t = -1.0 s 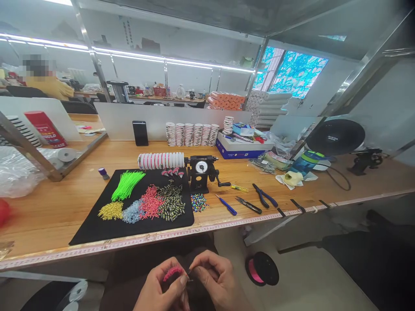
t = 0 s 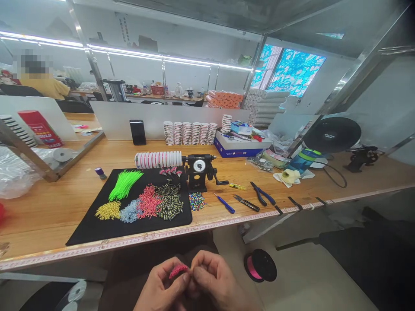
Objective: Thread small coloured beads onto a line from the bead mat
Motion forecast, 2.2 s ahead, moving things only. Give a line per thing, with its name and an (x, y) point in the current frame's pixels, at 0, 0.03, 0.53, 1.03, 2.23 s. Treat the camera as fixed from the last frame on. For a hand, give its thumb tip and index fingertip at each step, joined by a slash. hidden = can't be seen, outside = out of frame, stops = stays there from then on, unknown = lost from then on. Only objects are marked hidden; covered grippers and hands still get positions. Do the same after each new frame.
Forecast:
bunch of pink beads: (178, 270) (178, 269) (165, 266) (153, 272) (158, 271)
thin fishing line: (191, 270) (192, 270) (184, 265) (181, 265) (175, 265)
left hand: (197, 272)/(186, 283) (196, 270)/(187, 281) (187, 264)/(183, 275) (179, 271)/(173, 284) (171, 270)/(164, 283)
right hand: (192, 268)/(190, 276) (194, 264)/(192, 273) (189, 270)/(185, 273) (202, 270)/(193, 254) (178, 259)/(177, 267)

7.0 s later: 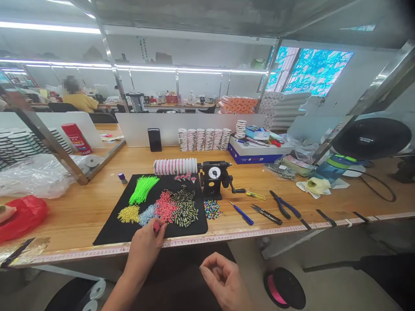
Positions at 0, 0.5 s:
bunch of pink beads: (156, 226) (180, 280)
left hand: (166, 225)/(166, 230) (195, 277)/(196, 296)
right hand: (201, 266)/(203, 276) (201, 276)/(196, 278)

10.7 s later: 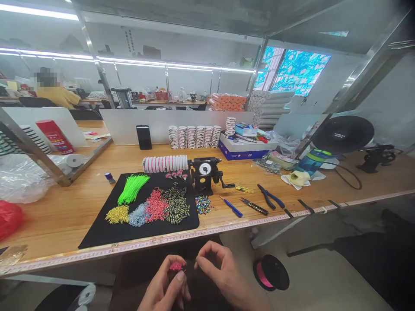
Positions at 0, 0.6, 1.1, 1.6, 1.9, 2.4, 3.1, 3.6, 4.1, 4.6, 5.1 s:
bunch of pink beads: (176, 267) (174, 272) (176, 273) (177, 274) (177, 274) (178, 276) (180, 276) (183, 279) (172, 271) (149, 274) (173, 266)
thin fishing line: (194, 263) (192, 267) (192, 272) (194, 271) (194, 270) (193, 272) (195, 272) (193, 279) (190, 273) (194, 270) (192, 269)
left hand: (184, 269)/(187, 267) (190, 269)/(185, 283) (193, 272)/(185, 287) (194, 273)/(185, 287) (194, 273)/(185, 287) (197, 273)/(186, 287) (200, 276)/(187, 287) (203, 282)/(190, 293) (191, 271)/(188, 280) (178, 276)/(171, 291) (184, 269)/(182, 253)
right hand: (196, 256)/(198, 264) (196, 260)/(192, 268) (194, 267)/(193, 274) (196, 264)/(194, 272) (196, 262)/(194, 270) (195, 267)/(193, 273) (197, 267)/(195, 273) (194, 278)/(195, 286) (193, 278)/(189, 267) (219, 265)/(216, 264) (196, 269)/(197, 276)

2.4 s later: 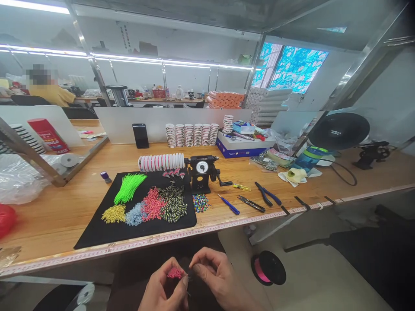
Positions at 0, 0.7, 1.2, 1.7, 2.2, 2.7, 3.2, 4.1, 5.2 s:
bunch of pink beads: (174, 274) (177, 274) (180, 277) (169, 270) (145, 273) (169, 264) (167, 270) (170, 276) (167, 285)
left hand: (193, 271)/(183, 285) (196, 274)/(184, 285) (199, 279)/(187, 290) (187, 269)/(185, 278) (174, 275)/(168, 289) (181, 267)/(179, 252) (182, 269)/(178, 284) (187, 275)/(180, 288) (187, 281)/(183, 290)
right hand: (192, 265)/(190, 271) (194, 265)/(192, 271) (190, 276)/(192, 284) (190, 275)/(185, 265) (216, 262)/(213, 261) (193, 267)/(194, 273) (194, 257)/(198, 265) (188, 270)/(189, 279) (185, 272)/(185, 273)

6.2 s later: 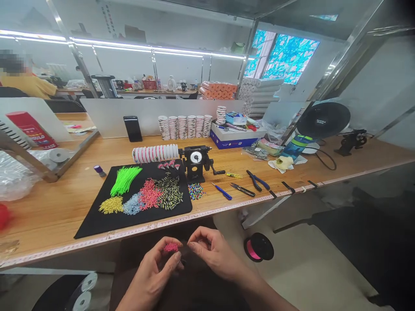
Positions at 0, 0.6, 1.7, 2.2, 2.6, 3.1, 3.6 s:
bunch of pink beads: (172, 247) (168, 252) (174, 255) (166, 251) (143, 241) (168, 247) (172, 249)
thin fishing line: (185, 245) (188, 246) (185, 255) (182, 247) (180, 230) (187, 244) (191, 237)
left hand: (182, 250)/(182, 253) (183, 248)/(179, 262) (186, 252)/(183, 268) (187, 253)/(183, 258) (158, 237)/(157, 244) (189, 246)/(185, 253) (183, 248)/(185, 258)
right hand: (187, 247)/(188, 251) (191, 237)/(195, 243) (185, 251)/(185, 257) (187, 250)/(184, 255) (208, 220)/(205, 231) (192, 245)/(187, 245) (198, 230)/(198, 236)

